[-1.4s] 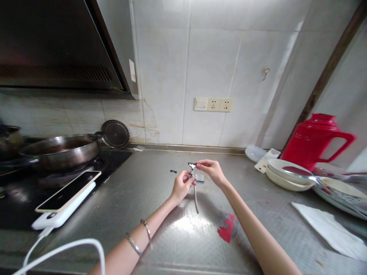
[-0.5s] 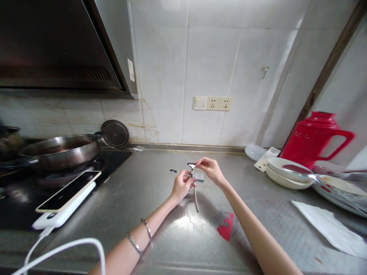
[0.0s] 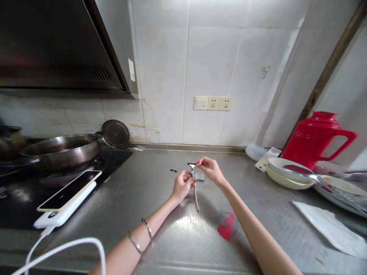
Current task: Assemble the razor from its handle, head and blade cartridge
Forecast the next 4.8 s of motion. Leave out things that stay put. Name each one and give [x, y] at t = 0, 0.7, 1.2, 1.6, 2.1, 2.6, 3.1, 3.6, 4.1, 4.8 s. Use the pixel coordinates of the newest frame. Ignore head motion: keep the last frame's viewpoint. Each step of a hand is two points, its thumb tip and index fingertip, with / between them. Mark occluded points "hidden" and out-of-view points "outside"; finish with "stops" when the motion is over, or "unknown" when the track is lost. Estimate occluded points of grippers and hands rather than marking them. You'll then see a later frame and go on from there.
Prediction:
black and silver razor: [192, 173] [191, 173] [182, 169] [183, 169] [187, 180] [189, 182] [189, 185] stops
small blade cartridge: [174, 170] [174, 170] [174, 170] [174, 170] [174, 170] [174, 170] [174, 170] [175, 171] [175, 169] [189, 173]
left hand: [195, 176]/[192, 176] [195, 175]/[192, 175] [182, 164]/[185, 164] [183, 164]/[188, 166] [172, 162]/[176, 166] [172, 162]/[177, 168] [173, 164]/[175, 168] [177, 172]/[172, 170] [177, 170]/[174, 168] [193, 173]/[192, 176]
right hand: [196, 165]/[200, 167] [196, 164]/[197, 162] [191, 168]/[194, 174] [182, 176]/[188, 183] [189, 186]/[192, 192] [190, 188]/[191, 189] [194, 180]/[196, 186] [205, 174]/[205, 180] [204, 174]/[203, 179] [190, 176]/[189, 176]

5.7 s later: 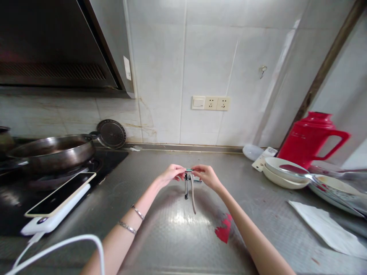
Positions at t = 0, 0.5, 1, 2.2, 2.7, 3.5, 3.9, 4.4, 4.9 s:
black and silver razor: [186, 186] [186, 186] [186, 185] [189, 173] [204, 173] [242, 189] [249, 194] stops
beige toothbrush: [193, 193] [193, 193] [193, 193] [193, 193] [193, 193] [196, 197] [215, 189] [251, 187] [262, 198]
small blade cartridge: [189, 170] [196, 174] [197, 177] hidden hidden hidden hidden hidden hidden
left hand: [188, 170]/[186, 175] [189, 177]/[183, 182] [190, 186]/[184, 190] [191, 176]/[188, 179] [196, 179]/[192, 184] [193, 192]/[192, 192] [206, 187]/[204, 187] [208, 184]/[204, 182] [192, 180]/[193, 171]
right hand: [192, 172]/[190, 171] [199, 175]/[198, 175] [200, 178]/[200, 178] [192, 170]/[192, 172] [205, 170]/[204, 171] [243, 186]/[241, 187] [212, 176]/[211, 175] [236, 174]/[234, 176] [249, 187]/[249, 189]

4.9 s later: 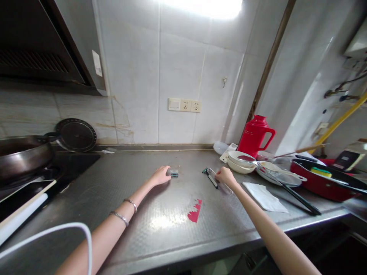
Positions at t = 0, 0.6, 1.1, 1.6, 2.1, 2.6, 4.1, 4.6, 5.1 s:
clear plastic cartridge case: [174, 173] [174, 174] [178, 174] [190, 183] [220, 171] [223, 178] stops
left hand: [170, 177]/[171, 169] [171, 178]/[174, 170] [176, 179]/[177, 168] [189, 190]/[189, 175] [171, 176]/[170, 167] [166, 173]/[165, 167] [142, 181]/[142, 177] stops
right hand: [217, 177]/[217, 179] [215, 174]/[217, 178] [206, 174]/[204, 169] [192, 190]/[187, 176] [223, 177]/[218, 166] [225, 182]/[220, 173] [186, 173]/[183, 173] [188, 178]/[186, 177] [189, 178]/[186, 177]

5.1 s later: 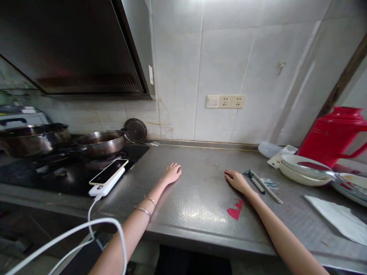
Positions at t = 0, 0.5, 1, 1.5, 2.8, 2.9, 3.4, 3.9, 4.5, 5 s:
black and silver razor: [255, 183] [255, 183] [255, 183] [255, 183] [222, 167] [217, 167] [208, 168] [194, 169] stops
left hand: [181, 170]/[181, 167] [180, 170]/[181, 167] [180, 170]/[181, 167] [185, 165]/[188, 167] [215, 170]/[214, 176] [216, 169]/[214, 177] [210, 169]/[206, 177] [195, 169]/[193, 171] [196, 171]/[192, 175] [195, 173]/[193, 176]
right hand: [226, 175]/[223, 174] [226, 175]/[223, 175] [231, 173]/[227, 168] [268, 183]/[264, 180] [228, 177]/[224, 178] [223, 177]/[220, 178] [212, 177]/[210, 179] [230, 179]/[228, 184] [267, 184]/[266, 186] [265, 188]/[270, 193]

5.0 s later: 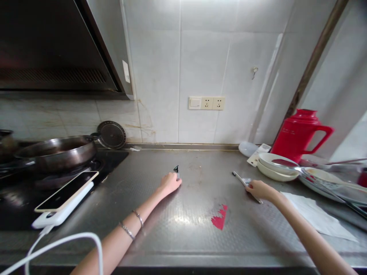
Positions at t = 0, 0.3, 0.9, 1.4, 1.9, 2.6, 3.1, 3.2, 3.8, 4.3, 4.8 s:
beige toothbrush: [247, 187] [240, 184] [186, 178] stops
clear plastic cartridge case: [247, 181] [247, 181] [247, 181] [247, 181] [247, 181] [250, 181] [237, 178] [227, 176] [195, 174] stops
left hand: [179, 180]/[177, 183] [179, 180]/[177, 183] [180, 179]/[177, 181] [179, 178]/[177, 181] [178, 177]/[176, 181] [178, 176]/[176, 182] [178, 175]/[177, 181] [177, 176]/[176, 181] [176, 177]/[176, 181] [171, 173]/[171, 176] [161, 172]/[158, 168]
right hand: [246, 188]/[251, 193] [239, 186]/[243, 193] [185, 180]/[189, 182] [184, 180]/[188, 181] [204, 175]/[205, 176] [259, 187]/[245, 176] [242, 183]/[234, 174] [231, 181]/[225, 172] [198, 178]/[193, 168] [198, 174]/[196, 166] [212, 171]/[210, 169]

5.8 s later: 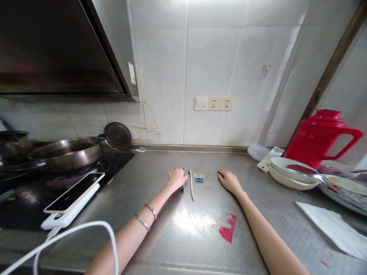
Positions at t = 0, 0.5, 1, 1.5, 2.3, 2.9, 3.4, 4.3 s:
black and silver razor: [183, 181] [182, 180] [171, 172] [168, 172] [165, 172] [164, 172] [164, 172] [171, 170]
left hand: [186, 175]/[181, 174] [183, 174]/[181, 179] [175, 166]/[175, 170] [172, 165]/[171, 171] unknown
right hand: [219, 175]/[217, 173] [219, 175]/[217, 173] [218, 174]/[217, 174] [218, 174]/[217, 174] [216, 175]/[217, 174] [216, 175]/[217, 174] [216, 175]/[217, 175] [206, 166]/[203, 163]

